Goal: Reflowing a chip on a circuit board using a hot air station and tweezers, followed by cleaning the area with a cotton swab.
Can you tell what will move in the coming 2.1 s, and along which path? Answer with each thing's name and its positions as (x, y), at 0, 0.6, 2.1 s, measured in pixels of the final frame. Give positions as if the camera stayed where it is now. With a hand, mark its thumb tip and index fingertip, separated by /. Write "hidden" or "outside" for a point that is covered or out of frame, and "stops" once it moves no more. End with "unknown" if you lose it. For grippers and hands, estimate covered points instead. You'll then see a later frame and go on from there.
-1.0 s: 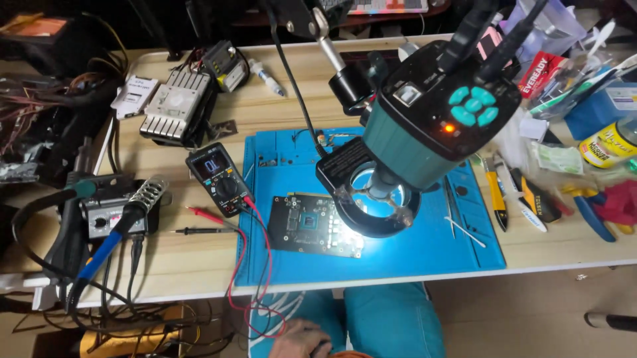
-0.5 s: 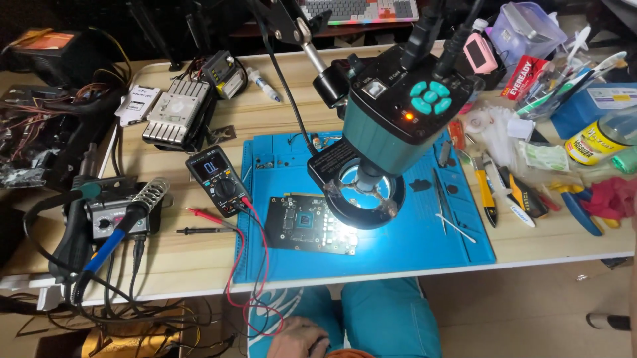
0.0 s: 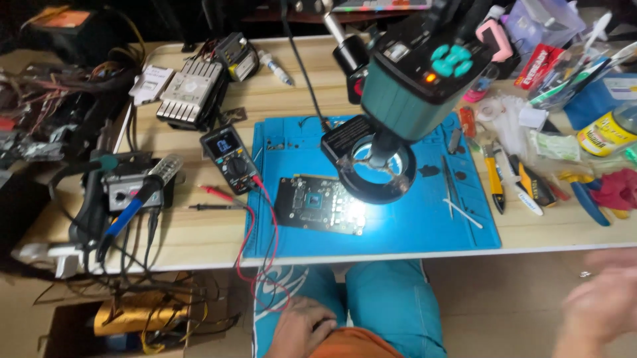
left hand: (337, 322)/(336, 322) (306, 271)/(307, 259) (303, 231)/(275, 211)
right hand: (597, 273)/(566, 295) (376, 306)/(373, 304) (364, 239)/(366, 249)

